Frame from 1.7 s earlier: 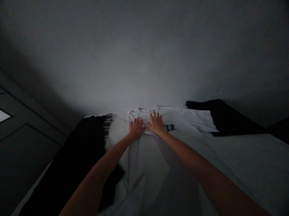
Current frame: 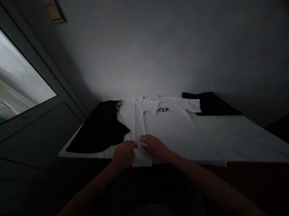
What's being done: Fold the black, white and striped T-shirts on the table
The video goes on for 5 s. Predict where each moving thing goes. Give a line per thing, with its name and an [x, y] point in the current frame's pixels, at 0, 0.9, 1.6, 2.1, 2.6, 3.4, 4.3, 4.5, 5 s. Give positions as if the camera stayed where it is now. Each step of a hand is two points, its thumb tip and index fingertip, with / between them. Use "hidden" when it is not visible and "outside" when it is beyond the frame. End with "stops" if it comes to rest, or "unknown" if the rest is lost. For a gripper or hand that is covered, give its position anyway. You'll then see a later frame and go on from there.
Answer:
white printed T-shirt: [167, 126] [166, 120] [164, 122] [157, 125] [158, 125] [155, 125] stops
left hand: [132, 150]/[138, 147] [195, 96]/[196, 95] [184, 87]/[188, 88] [151, 96]/[154, 96] [151, 98]/[151, 100] [164, 97]/[163, 97] [157, 100]/[155, 100] [156, 96]/[156, 96] [152, 101]/[149, 101]
right hand: [142, 148]/[139, 143] [195, 125]/[194, 124] [194, 131]/[191, 129] [182, 139]/[175, 134] [177, 129]/[178, 132] [170, 111]/[169, 110] [170, 108]/[169, 105] [169, 108]/[169, 105] [168, 108]/[167, 106]

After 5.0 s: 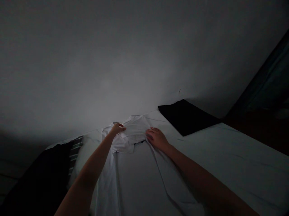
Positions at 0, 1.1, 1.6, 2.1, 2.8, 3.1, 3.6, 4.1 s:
white printed T-shirt: [138, 171] [137, 167] [137, 163] [136, 167] [141, 189] [141, 195] [137, 195] [142, 196]
left hand: [126, 128]/[123, 128] [134, 125]/[135, 122] [142, 116]/[141, 116] [143, 123]/[144, 121] [150, 150]/[152, 149] [148, 151]/[149, 152] [171, 173]/[171, 167] outside
right hand: [147, 137]/[145, 133] [143, 124]/[141, 122] [145, 123]/[145, 119] [145, 139]/[143, 131] [177, 201]/[171, 191] outside/[176, 209] outside outside

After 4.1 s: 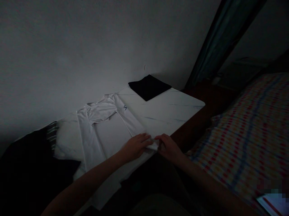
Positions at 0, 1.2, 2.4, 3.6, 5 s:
white printed T-shirt: [115, 139] [114, 136] [106, 117] [123, 139] [125, 138]
left hand: [145, 148]/[152, 143] [127, 200]/[134, 177] unknown
right hand: [160, 148]/[155, 142] [158, 145]/[146, 147] [109, 92]/[111, 94] [150, 131]/[150, 127] [133, 106]/[135, 106]

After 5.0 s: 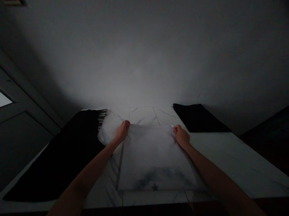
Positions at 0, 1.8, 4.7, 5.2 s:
white printed T-shirt: [154, 156] [153, 145] [199, 120] [199, 120]
black T-shirt: [63, 156] [63, 156] [71, 167] [16, 168]
left hand: [129, 125]/[130, 124] [139, 136]/[134, 128] [93, 126]/[93, 122] [96, 128]/[97, 128]
right hand: [174, 128]/[175, 129] [177, 137]/[175, 139] unknown

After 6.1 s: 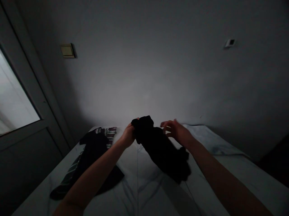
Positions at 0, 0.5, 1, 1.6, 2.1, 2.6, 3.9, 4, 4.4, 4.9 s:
black T-shirt: [163, 150] [152, 153] [158, 153] [155, 151] [146, 143] [156, 147] [160, 144] [159, 144] [158, 146] [152, 150]
left hand: [141, 126]/[140, 123] [141, 135]/[146, 126] [149, 127]/[152, 125] [157, 137]/[153, 136] [118, 116]/[113, 118] [156, 134]/[158, 135] [164, 132]/[154, 129] [160, 129]/[150, 128] [157, 129]/[151, 128] [142, 123]/[140, 125]
right hand: [172, 122]/[165, 129] [159, 130]/[158, 132] [161, 124]/[159, 128] [159, 125]/[159, 130] [159, 138]/[161, 139] [163, 125]/[164, 125] [167, 123]/[168, 128] [165, 124]/[165, 128] [162, 127]/[162, 129] [158, 132]/[157, 129]

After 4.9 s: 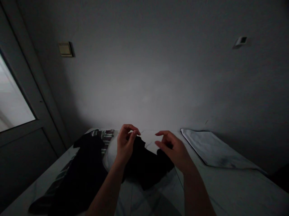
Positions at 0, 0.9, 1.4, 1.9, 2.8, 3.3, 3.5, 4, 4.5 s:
black T-shirt: [147, 165] [151, 161] [158, 162] [151, 161] [146, 136] [144, 119] [144, 119] [147, 132] [167, 191]
left hand: [136, 129]/[135, 132] [152, 143]/[151, 139] [157, 147]/[156, 145] [148, 143]/[146, 143] [124, 100]/[124, 99] [114, 82]/[114, 80] [113, 81]/[113, 80] [119, 108]/[119, 108] [110, 118]/[113, 120]
right hand: [156, 141]/[156, 136] [160, 136]/[154, 137] [161, 133]/[160, 135] [164, 133]/[161, 133] [176, 111]/[177, 113] [192, 100]/[194, 98] [193, 95]/[195, 96] [206, 111]/[201, 112] [240, 108]/[234, 112]

